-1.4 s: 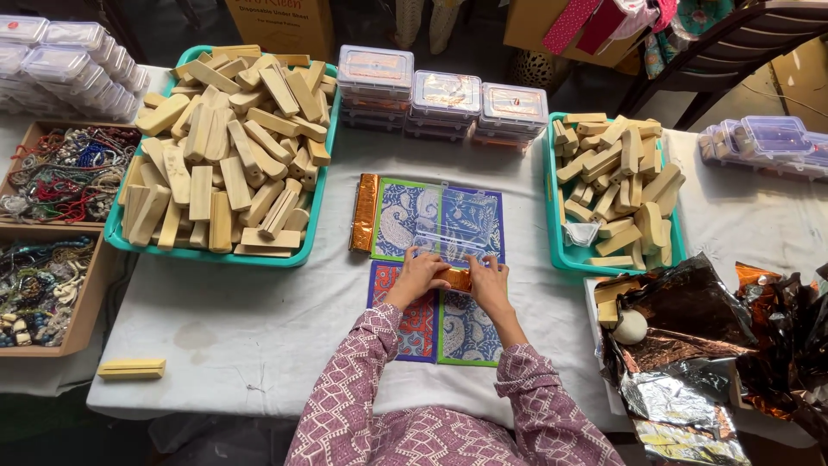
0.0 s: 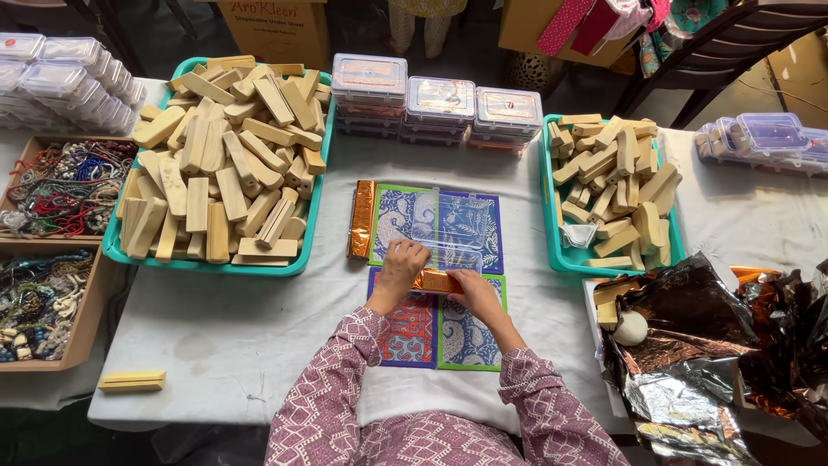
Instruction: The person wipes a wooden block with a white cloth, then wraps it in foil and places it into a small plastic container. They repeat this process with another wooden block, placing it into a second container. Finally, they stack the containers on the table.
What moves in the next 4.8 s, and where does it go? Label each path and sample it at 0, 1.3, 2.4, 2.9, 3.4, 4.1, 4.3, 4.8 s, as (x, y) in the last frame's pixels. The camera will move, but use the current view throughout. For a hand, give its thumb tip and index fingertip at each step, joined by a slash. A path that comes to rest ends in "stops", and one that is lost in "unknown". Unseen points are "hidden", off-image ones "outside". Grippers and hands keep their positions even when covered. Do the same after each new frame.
copper foil-wrapped block: (361, 220) (365, 209) (443, 236) (486, 224) (448, 248) (453, 237) (456, 231) (441, 241)
left hand: (423, 261)/(427, 248) (378, 228)/(356, 203) (436, 251)/(416, 236) (442, 278)/(442, 267) (439, 279)/(445, 268) (438, 280)/(454, 264) (445, 274)/(459, 266) (440, 280)/(441, 273)
right hand: (449, 297)/(447, 269) (449, 294)/(446, 266) (457, 248)/(454, 248) (499, 235)/(496, 233) (470, 246)/(466, 243) (470, 237)/(470, 233) (477, 232)/(477, 228) (464, 238)/(460, 235)

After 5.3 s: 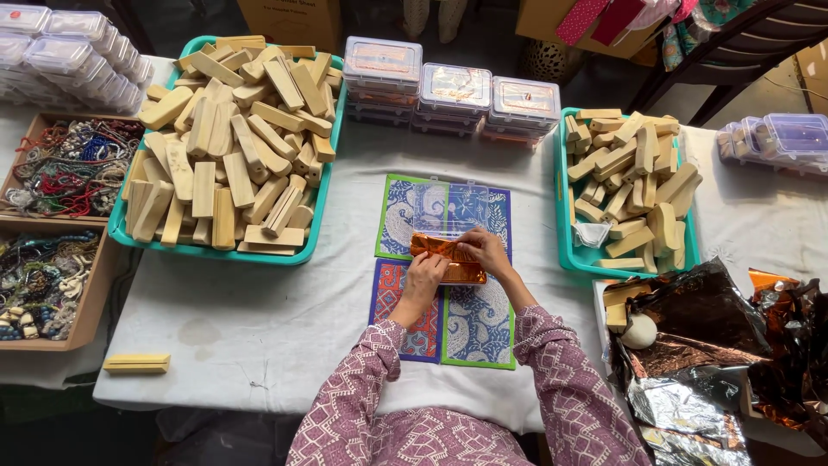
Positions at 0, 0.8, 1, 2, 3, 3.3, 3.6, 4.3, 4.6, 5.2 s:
left hand: (441, 269)/(447, 258) (440, 254)/(440, 239) (440, 254)/(441, 238) (417, 246)/(423, 234) (421, 239)/(420, 231) (417, 252)/(416, 243) (417, 246)/(415, 230) (413, 232)/(406, 219) (412, 223)/(414, 223) (426, 249)/(420, 228)
right hand: (458, 245)/(456, 240) (477, 254)/(472, 235) (478, 252)/(473, 230) (448, 276)/(460, 238) (448, 277)/(460, 239) (447, 278)/(460, 240) (447, 278)/(459, 241) (486, 234)/(498, 221) (491, 236)/(489, 223) (482, 248)/(486, 231)

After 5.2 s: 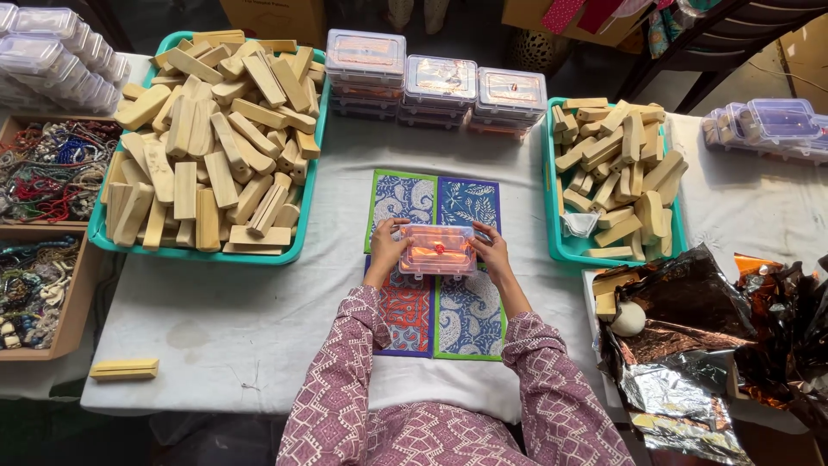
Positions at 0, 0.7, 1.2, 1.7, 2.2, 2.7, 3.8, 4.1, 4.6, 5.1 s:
white cloth: (580, 224) (580, 224) (580, 224) (580, 224) (580, 224) (580, 224) (580, 224) (580, 221) (577, 219) (491, 231)
left hand: (414, 241)/(407, 221) (427, 277)/(417, 228) (425, 282)/(423, 235) (419, 282)/(423, 235) (423, 278)/(425, 237) (421, 277)/(423, 239) (416, 258)/(389, 237) (419, 277)/(392, 248) (417, 284)/(400, 255) (408, 282)/(418, 265)
right hand: (470, 238)/(474, 221) (449, 281)/(456, 232) (448, 284)/(455, 232) (449, 280)/(448, 236) (447, 284)/(448, 236) (448, 278)/(449, 236) (484, 251)/(495, 232) (576, 232)/(577, 219) (558, 233)/(561, 223) (502, 230)/(509, 222)

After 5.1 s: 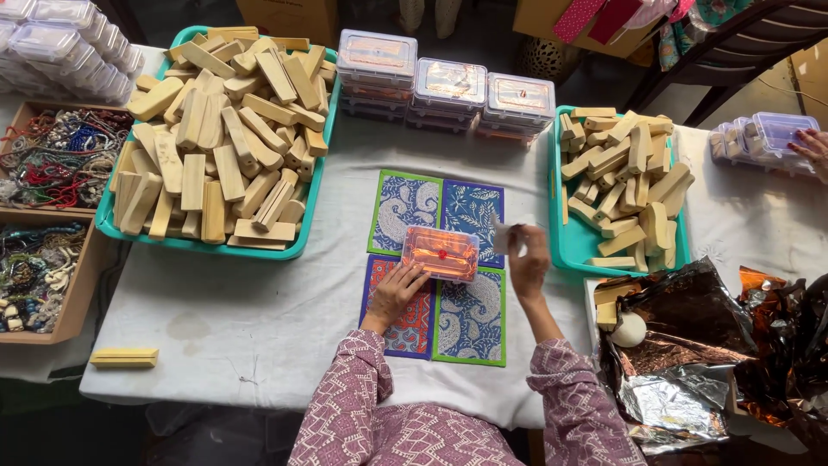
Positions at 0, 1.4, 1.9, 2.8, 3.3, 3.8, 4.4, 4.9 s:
white cloth: (501, 237) (432, 259) (431, 254) (436, 237) (439, 238) (582, 246) stops
left hand: (415, 283)/(425, 267) (462, 278)/(460, 281) (462, 277)/(458, 277) (448, 265)/(449, 265) (453, 268)/(448, 273) (414, 263)/(413, 271) (410, 265)/(408, 276) (409, 266)/(392, 267)
right hand: (512, 236)/(519, 229) (443, 260)/(438, 247) (442, 253)/(445, 245) (440, 236)/(443, 226) (447, 241)/(447, 232) (519, 230)/(544, 214) (456, 255)/(478, 240) (455, 256)/(477, 241)

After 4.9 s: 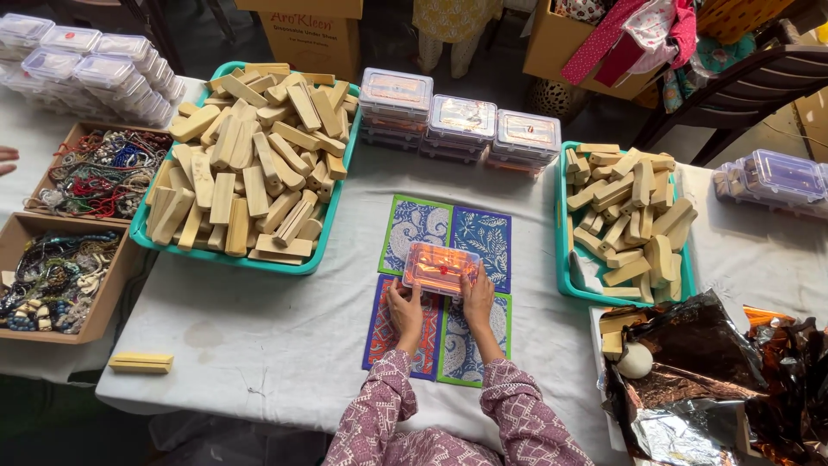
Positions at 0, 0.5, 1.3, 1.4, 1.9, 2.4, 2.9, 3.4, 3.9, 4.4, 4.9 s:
clear plastic container with hinged lid: (441, 269) (434, 257) (500, 115) (496, 114) (470, 97) (462, 97) stops
white cloth: (586, 274) (586, 274) (586, 274) (586, 274) (586, 274) (586, 274) (586, 274) (586, 274) (586, 274) (586, 274) (586, 254)
left hand: (417, 282)/(400, 283) (413, 269)/(397, 270) (420, 270)/(414, 251) (420, 270)/(414, 252) (422, 274)/(417, 259) (421, 273)/(416, 259) (420, 280)/(419, 269) (435, 306)/(429, 286) (396, 260)/(396, 249) (419, 248)/(415, 236) (439, 298)/(446, 296)
right hand: (461, 274)/(482, 260) (464, 269)/(475, 264) (523, 126)/(521, 133) (519, 120)/(518, 127) (489, 106)/(502, 122) (464, 163)/(487, 160) (434, 306)/(437, 283) (465, 293)/(467, 280) (447, 299)/(444, 278) (450, 290)/(449, 273) (569, 251)/(576, 252)

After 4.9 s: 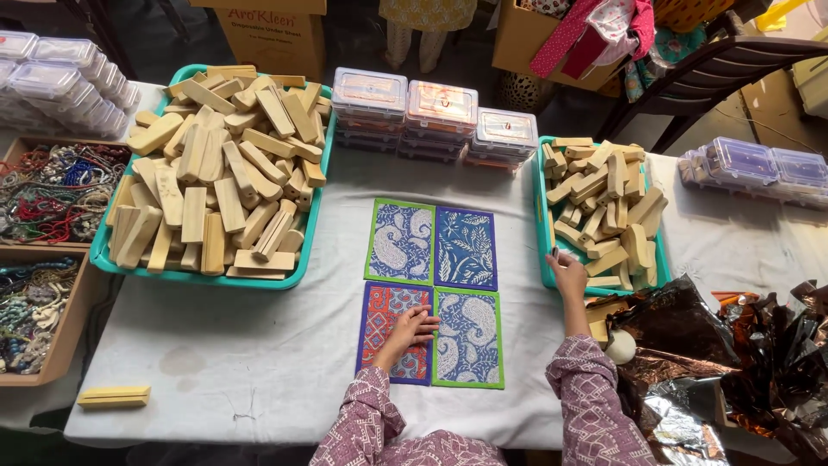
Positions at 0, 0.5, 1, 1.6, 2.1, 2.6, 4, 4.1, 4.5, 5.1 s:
white cloth: (564, 256) (423, 290) (424, 297) (422, 296) (417, 290) (360, 268) (412, 271) (412, 269) (437, 260) (437, 272)
wooden block: hidden hidden hidden hidden (516, 236) (418, 284) hidden hidden (440, 267) (420, 271)
wooden block: hidden hidden hidden hidden (534, 251) (390, 303) stops
left hand: (422, 310)/(429, 306) (406, 285)/(417, 284) (411, 296)/(416, 292) (408, 293)/(415, 289) (403, 289)/(409, 285) (358, 273)/(356, 261) (392, 289)/(383, 276) (392, 289)/(388, 277) (445, 306)/(440, 280) (425, 284)/(412, 251)
right hand: (548, 254)/(554, 255) (477, 279)/(482, 264) (555, 257)/(577, 235) (551, 240)/(568, 232) (505, 271)/(511, 260) (422, 311)/(423, 306) (407, 286)/(415, 260) (411, 280)/(419, 255) (453, 259)/(435, 260) (448, 265)/(438, 270)

